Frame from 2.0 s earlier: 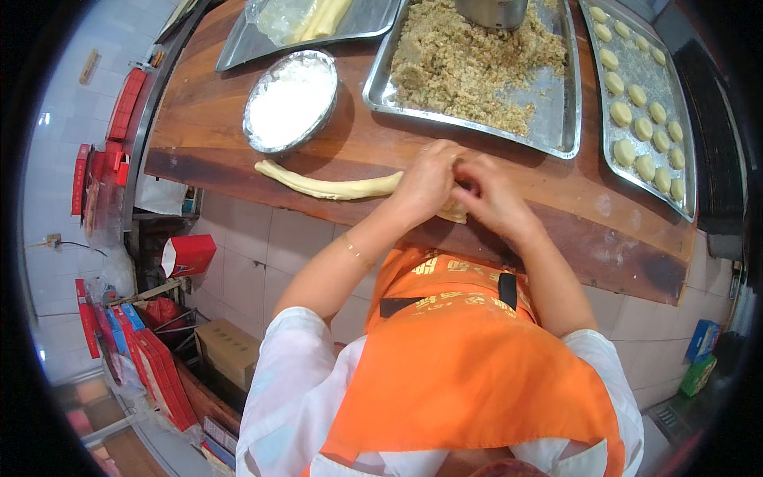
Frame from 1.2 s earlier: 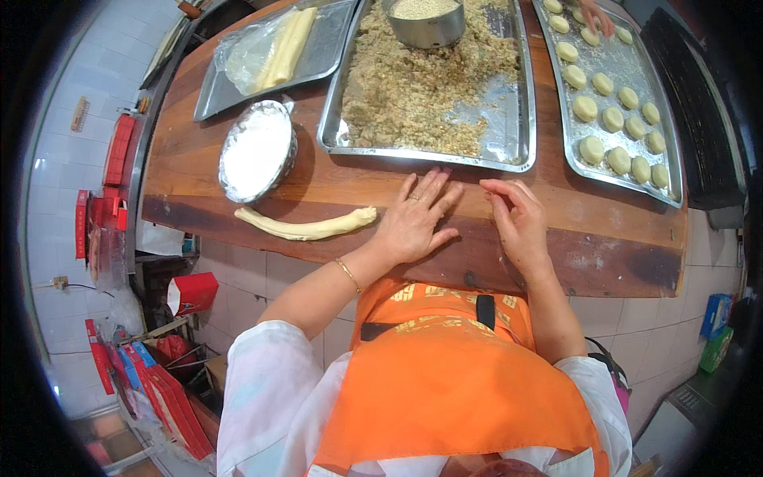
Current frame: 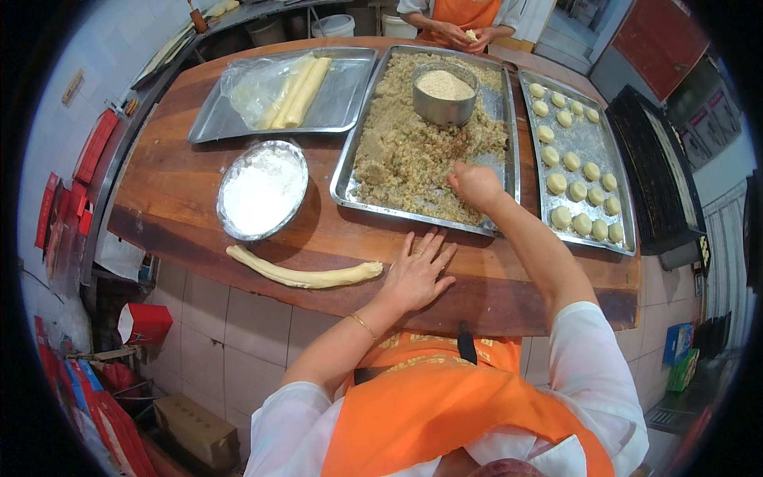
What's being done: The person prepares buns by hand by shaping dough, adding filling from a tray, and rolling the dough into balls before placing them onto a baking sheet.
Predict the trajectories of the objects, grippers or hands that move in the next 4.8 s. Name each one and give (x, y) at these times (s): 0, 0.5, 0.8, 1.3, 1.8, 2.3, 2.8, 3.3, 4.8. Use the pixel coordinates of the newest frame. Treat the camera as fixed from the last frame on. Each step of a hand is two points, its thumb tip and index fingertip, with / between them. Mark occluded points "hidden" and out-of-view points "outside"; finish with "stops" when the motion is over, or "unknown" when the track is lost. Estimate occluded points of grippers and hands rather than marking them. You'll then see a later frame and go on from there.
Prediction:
dough piece for a bun: hidden hidden hidden (414, 281) (422, 241) (449, 190) (448, 176) (444, 189) (442, 204)
lump of brown filling: hidden hidden (474, 170) (477, 176) (489, 182) (451, 186) (455, 182) hidden hidden
right hand: (449, 179)/(460, 175) (470, 160)/(475, 167) (471, 158)/(475, 171) (489, 154)/(475, 164) (500, 154)/(488, 171) (460, 185)/(456, 165) (455, 190)/(457, 172) (450, 193)/(453, 185) (442, 198)/(438, 174)

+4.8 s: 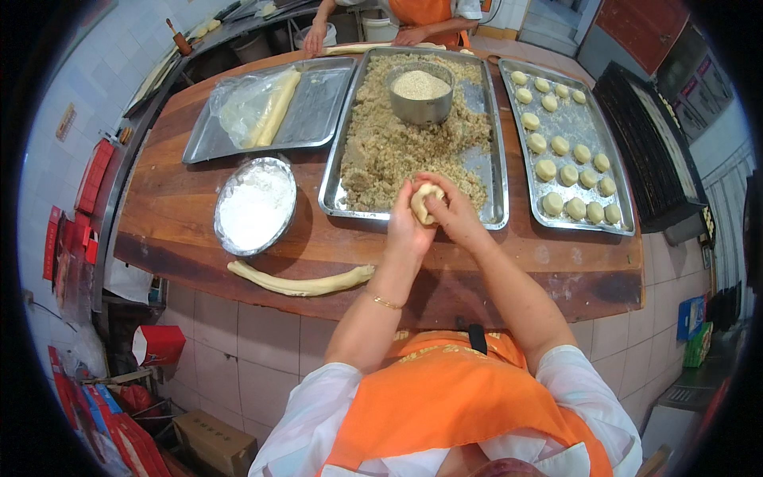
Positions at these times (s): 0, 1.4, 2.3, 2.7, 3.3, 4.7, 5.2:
dough piece for a bun: (427, 203) (434, 150) (446, 213) (454, 219) (466, 241) (471, 255) (456, 252)
left hand: (405, 179)/(422, 175) (415, 133)/(427, 137) (418, 191)/(446, 181) (430, 210)/(454, 200) (441, 227)/(466, 221) (475, 265)/(478, 224) (455, 251)/(463, 236)
right hand: (425, 198)/(420, 174) (450, 143)/(452, 136) (426, 238)/(426, 186) (440, 221)/(434, 184) (457, 227)/(432, 217) (495, 236)/(441, 245) (459, 237)/(454, 233)

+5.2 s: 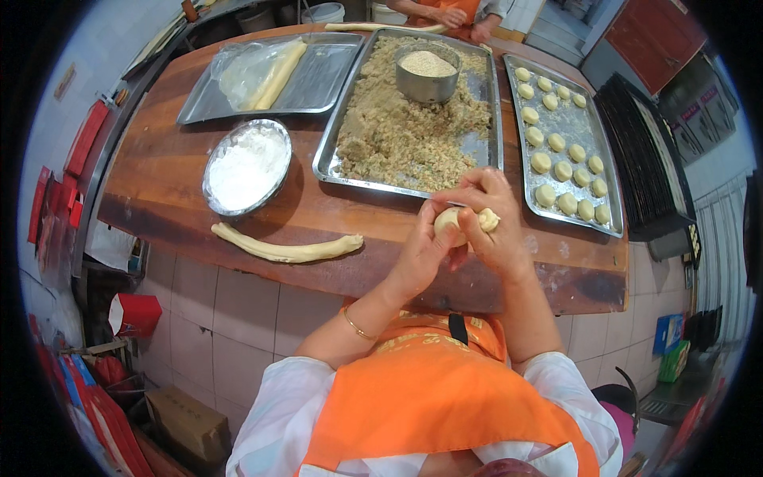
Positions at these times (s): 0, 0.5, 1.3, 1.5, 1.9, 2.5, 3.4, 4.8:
dough piece for a bun: (453, 224) (451, 219) (443, 222) (447, 232) (419, 264) (414, 261) (406, 256) (542, 132)
small dough scrap: (488, 219) (481, 210) hidden hidden hidden (443, 258) stops
left hand: (452, 222)/(460, 210) (424, 205)/(450, 200) (425, 207)/(449, 219) (433, 210)/(454, 209) (430, 273)/(433, 248) (438, 229)/(433, 207) (420, 267)/(421, 234) (409, 217)/(413, 210)
right hand: (459, 207)/(453, 204) (472, 216)/(477, 206) (462, 230)/(466, 219) (461, 236)/(463, 225) (438, 266)/(436, 258) (484, 260)/(485, 245) (490, 281)/(489, 270) (547, 133)/(551, 114)

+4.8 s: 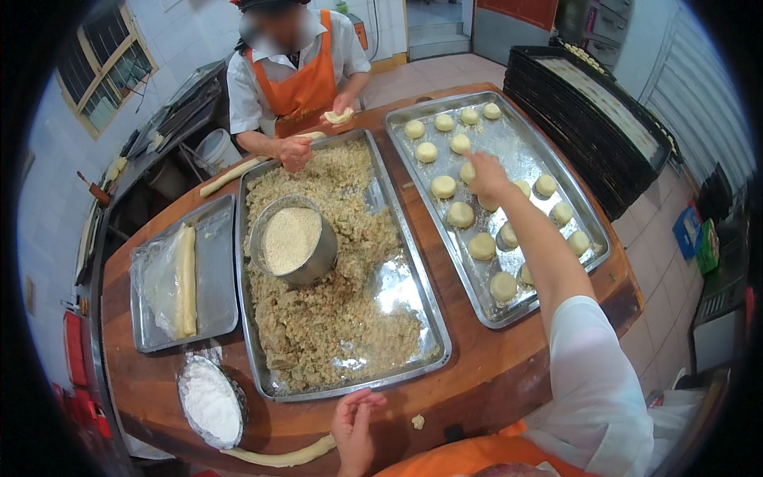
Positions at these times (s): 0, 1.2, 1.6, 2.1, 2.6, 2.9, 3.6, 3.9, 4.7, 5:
small dough scrap: (417, 421) (417, 421) (417, 421) (410, 424) (403, 428) (352, 452) hidden hidden hidden hidden
left hand: (364, 403)/(364, 391) (317, 441)/(316, 433) (327, 431)/(323, 427) (362, 441)/(354, 423) (369, 439)/(354, 415) (377, 454)/(354, 419) (342, 438)/(321, 414) (404, 397)/(391, 375) (407, 409)/(398, 384) (328, 435)/(320, 420)
right hand: (475, 180)/(469, 154) (326, 443)/(319, 428) (335, 434)/(339, 427) (366, 432)/(369, 426) (406, 423)/(405, 418) (361, 448)/(360, 441) (377, 436)/(367, 435) (420, 401)/(408, 397) (439, 400)/(432, 397) (386, 429)/(381, 426)

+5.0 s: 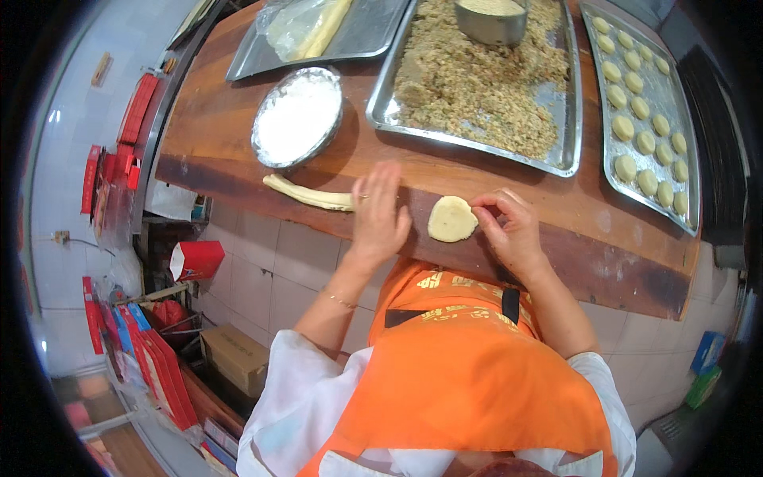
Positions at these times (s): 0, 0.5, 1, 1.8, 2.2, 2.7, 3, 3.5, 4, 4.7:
dough piece for a bun: (452, 219) (452, 219) (452, 219) (445, 232) (458, 234) (458, 228) (457, 224) (457, 217) (470, 208) (490, 204)
left hand: (401, 200)/(407, 177) (386, 206)/(388, 188) (403, 200)/(404, 194) (443, 190)/(449, 158) (499, 214)/(509, 175) (498, 227)/(511, 184) (484, 215)/(490, 174) (463, 225)/(461, 214) (472, 209)/(478, 206) (477, 197)/(496, 188)
right hand: (477, 210)/(477, 203) (390, 207)/(388, 181) (420, 205)/(413, 189) (455, 210)/(459, 202) (537, 197)/(534, 185) (539, 205)/(535, 195) (550, 150)/(550, 139) (501, 122)/(498, 90) (499, 93)/(504, 96) (541, 74)/(525, 90)

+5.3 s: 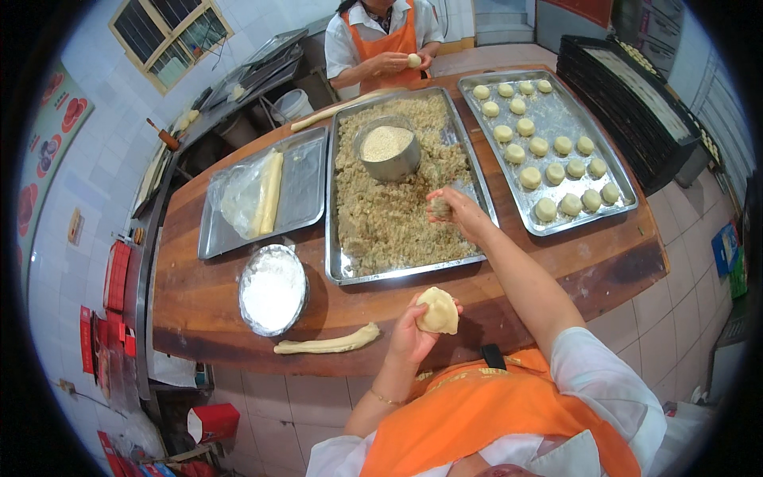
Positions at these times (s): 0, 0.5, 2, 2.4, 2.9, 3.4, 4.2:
dough piece for a bun: (436, 310) (415, 268) (409, 263) (425, 284) (423, 286) (424, 299) (437, 284)
lump of brown filling: (439, 207) (444, 209) (413, 259) hidden hidden hidden hidden
left hand: (422, 306)/(436, 289) (407, 256)/(414, 249) (387, 241)/(414, 229) (399, 255)/(415, 253) (400, 270)/(414, 262) (400, 278)/(420, 271) (412, 282)/(431, 264)
right hand: (446, 181)/(433, 198) (443, 184)/(442, 209) (417, 269)/(411, 256) (419, 285)/(406, 250) (419, 298)/(402, 262) (420, 302)/(396, 273) (419, 293)/(413, 255)

